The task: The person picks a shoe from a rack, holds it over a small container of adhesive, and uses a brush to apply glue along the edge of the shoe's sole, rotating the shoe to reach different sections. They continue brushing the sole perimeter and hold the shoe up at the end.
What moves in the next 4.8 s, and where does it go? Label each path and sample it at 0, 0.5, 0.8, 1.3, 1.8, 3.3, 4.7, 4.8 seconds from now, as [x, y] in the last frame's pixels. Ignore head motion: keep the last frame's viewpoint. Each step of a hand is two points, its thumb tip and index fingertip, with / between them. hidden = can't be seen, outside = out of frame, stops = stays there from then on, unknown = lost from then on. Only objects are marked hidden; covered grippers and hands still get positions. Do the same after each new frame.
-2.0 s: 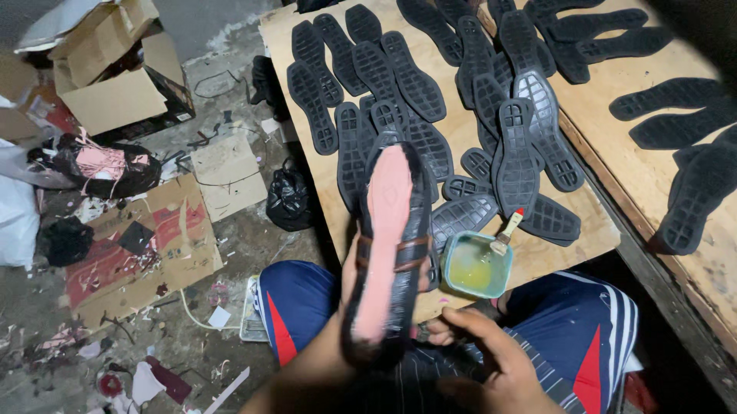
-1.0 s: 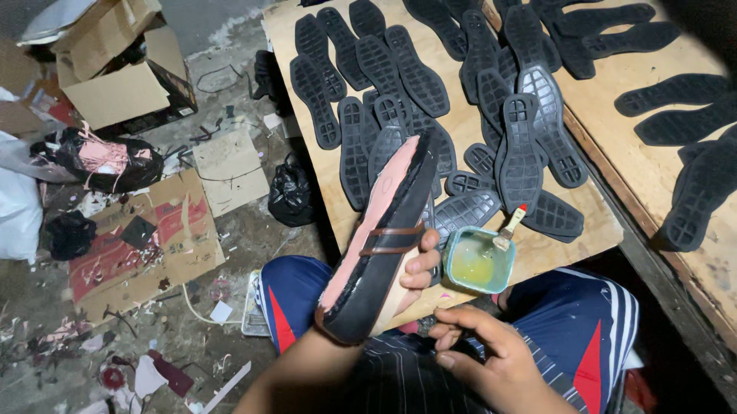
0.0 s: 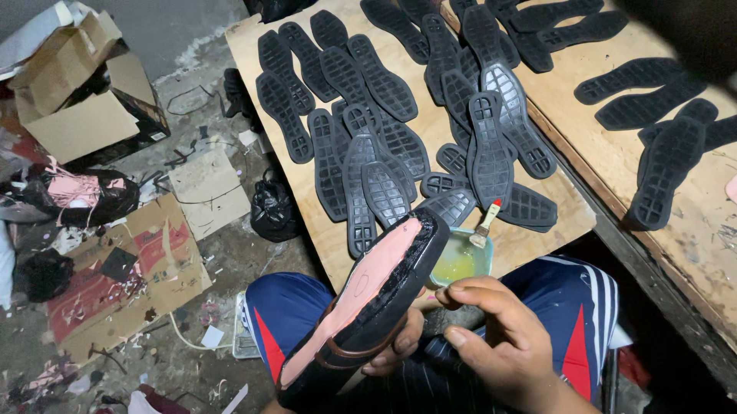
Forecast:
black shoe with brown strap and pink underside on wooden last: [365, 310] [358, 308] [362, 312] [362, 315] [363, 319] [427, 300] [515, 279] [526, 253]
left hand: [377, 288]/[425, 275] [366, 290]/[402, 242] [361, 295]/[422, 288] [386, 281]/[408, 324] [402, 291]/[397, 239] [408, 287]/[467, 310] [407, 232]/[496, 251] [400, 232]/[495, 236]
right hand: [452, 336]/[456, 299] outside outside outside outside [582, 296]/[596, 290] [594, 286]/[549, 240] [604, 258]/[555, 223]

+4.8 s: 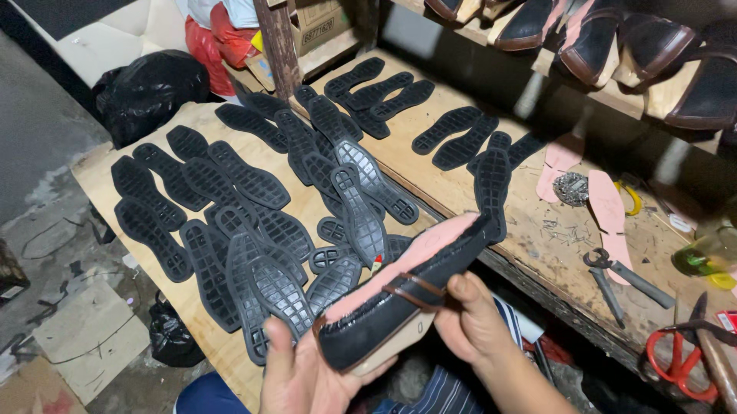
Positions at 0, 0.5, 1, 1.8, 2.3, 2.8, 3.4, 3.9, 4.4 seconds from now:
black shoe with brown strap and pink underside on wooden last: [397, 297] [347, 224] [319, 248] [246, 291] [222, 296] [286, 148] outside hidden hidden
black shoe with brown strap and pink underside on wooden last: hidden outside outside outside outside [415, 149] [409, 159] stops
left hand: [270, 323]/[365, 292] [311, 261]/[322, 234] [283, 284]/[292, 255] [218, 300]/[223, 272] [191, 297]/[192, 269] [260, 173]/[263, 156] outside unknown
right hand: [458, 279]/[423, 258] [423, 201]/[414, 196] [424, 194]/[437, 198] outside [393, 50]/[414, 12] [426, 204]/[435, 175] [419, 218]/[431, 195] stops

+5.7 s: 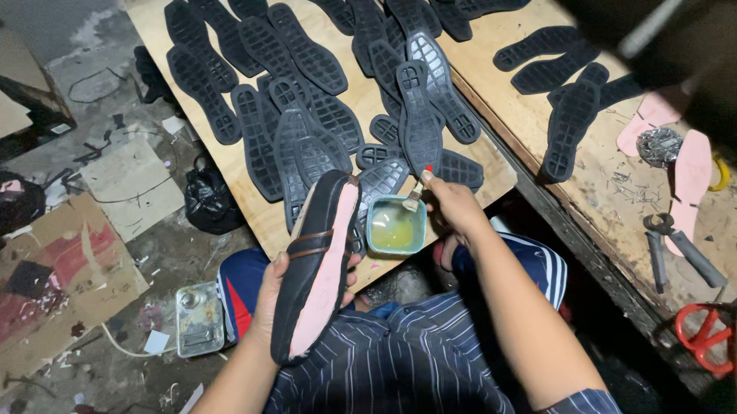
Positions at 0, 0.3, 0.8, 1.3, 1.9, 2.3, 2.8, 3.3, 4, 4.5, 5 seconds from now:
black shoe with brown strap and pink underside on wooden last: [316, 265] [328, 264] [326, 258] [338, 254] [320, 238] [337, 252] [348, 250] [350, 253] [351, 250] [367, 203] [371, 206]
glue brush with red-tipped cream handle: [418, 189] [427, 187] [455, 194] [415, 221] [465, 225] [476, 213] [473, 208] [468, 223] [459, 229] [479, 187] [495, 190]
left hand: [278, 254]/[341, 241] [294, 248]/[357, 241] [291, 245]/[349, 234] [304, 242]/[355, 229] [286, 226]/[331, 217] [308, 235]/[351, 223] [329, 239]/[348, 209] [329, 250]/[340, 207] [334, 253]/[339, 208] [356, 198]/[356, 162] [361, 197]/[363, 164]
right hand: [429, 176]/[422, 195] [428, 173]/[424, 186] [448, 193]/[447, 193] [408, 225]/[408, 215] [458, 226]/[454, 223] [466, 211]/[466, 205] [450, 212]/[458, 191] [444, 221]/[449, 205] [437, 228]/[437, 212] [454, 187]/[462, 167] [468, 185]/[478, 168]

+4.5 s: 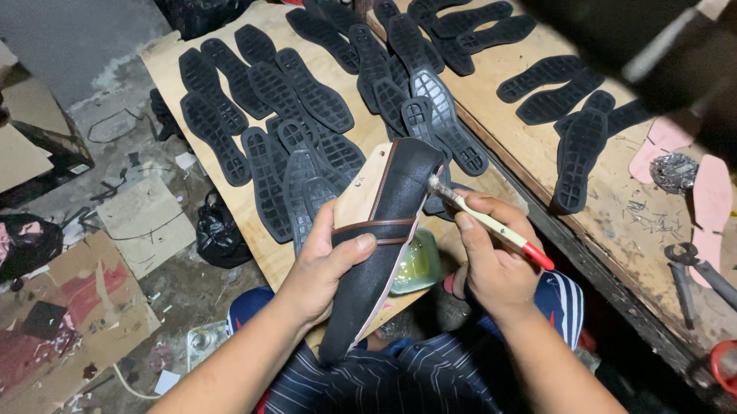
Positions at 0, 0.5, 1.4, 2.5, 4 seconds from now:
glue brush with red-tipped cream handle: [491, 223] [508, 226] [489, 241] [484, 256] [472, 261]
right hand: [465, 225]/[472, 205] [479, 223]/[488, 207] [465, 239]/[466, 222] [457, 255]/[456, 242] [443, 256]/[447, 242]

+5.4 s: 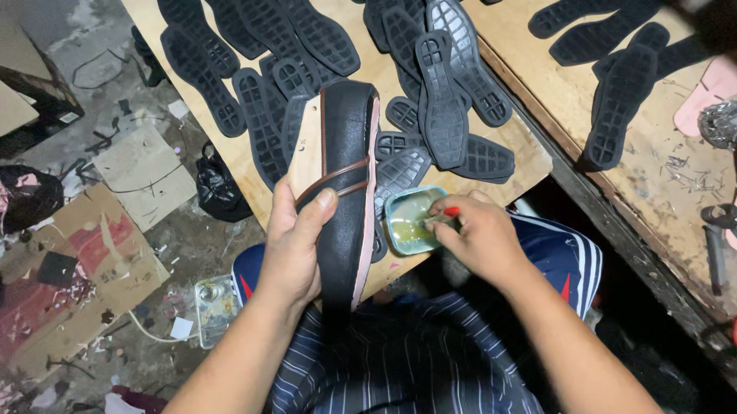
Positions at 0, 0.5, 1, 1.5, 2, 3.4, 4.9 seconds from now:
black shoe with brown strap and pink underside on wooden last: [340, 193] [346, 199] [372, 229] [379, 216] [377, 216] [370, 199] [358, 188]
glue brush with red-tipped cream handle: [440, 216] [466, 221] [508, 203] [501, 220] [499, 226] [493, 230] [465, 304]
left hand: [329, 194]/[321, 164] [328, 180]/[333, 170] [353, 183]/[385, 190] [361, 198]/[364, 176] [356, 199]/[363, 178] [368, 210]/[343, 165] [344, 184]/[340, 156]
right hand: [431, 225]/[437, 213] [456, 230]/[461, 216] [496, 213]/[501, 194] [479, 225]/[494, 207] [472, 232]/[487, 214] [462, 231]/[475, 215] [434, 294]/[440, 285]

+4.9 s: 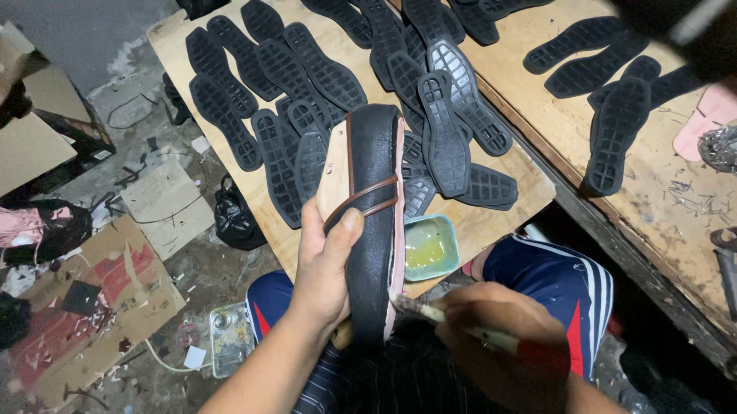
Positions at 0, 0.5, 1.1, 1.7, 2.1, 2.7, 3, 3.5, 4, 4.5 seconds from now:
black shoe with brown strap and pink underside on wooden last: [366, 219] [376, 219] [364, 216] [355, 217] [347, 219] [325, 219] [335, 215] [370, 207] [365, 210] [362, 216]
glue brush with red-tipped cream handle: [472, 330] [482, 266] [469, 280] [460, 292] [451, 323] [454, 240] [466, 272] [482, 263] [477, 230] [486, 248]
left hand: [353, 215]/[350, 189] [364, 224]/[357, 182] [356, 214]/[346, 184] [348, 205]/[342, 186] [338, 199]/[335, 189] [317, 213]/[321, 194] [335, 214]/[330, 187] [363, 199]/[363, 184] [364, 204]/[357, 184] [346, 204]/[364, 189]
right hand: [441, 320]/[447, 311] [456, 267]/[460, 251] [440, 282]/[448, 267] [429, 293]/[441, 276] [437, 323]/[440, 308] [440, 245]/[447, 233] [467, 264]/[461, 260] [476, 265]/[478, 247] [473, 232]/[470, 221] [488, 243]/[485, 233]

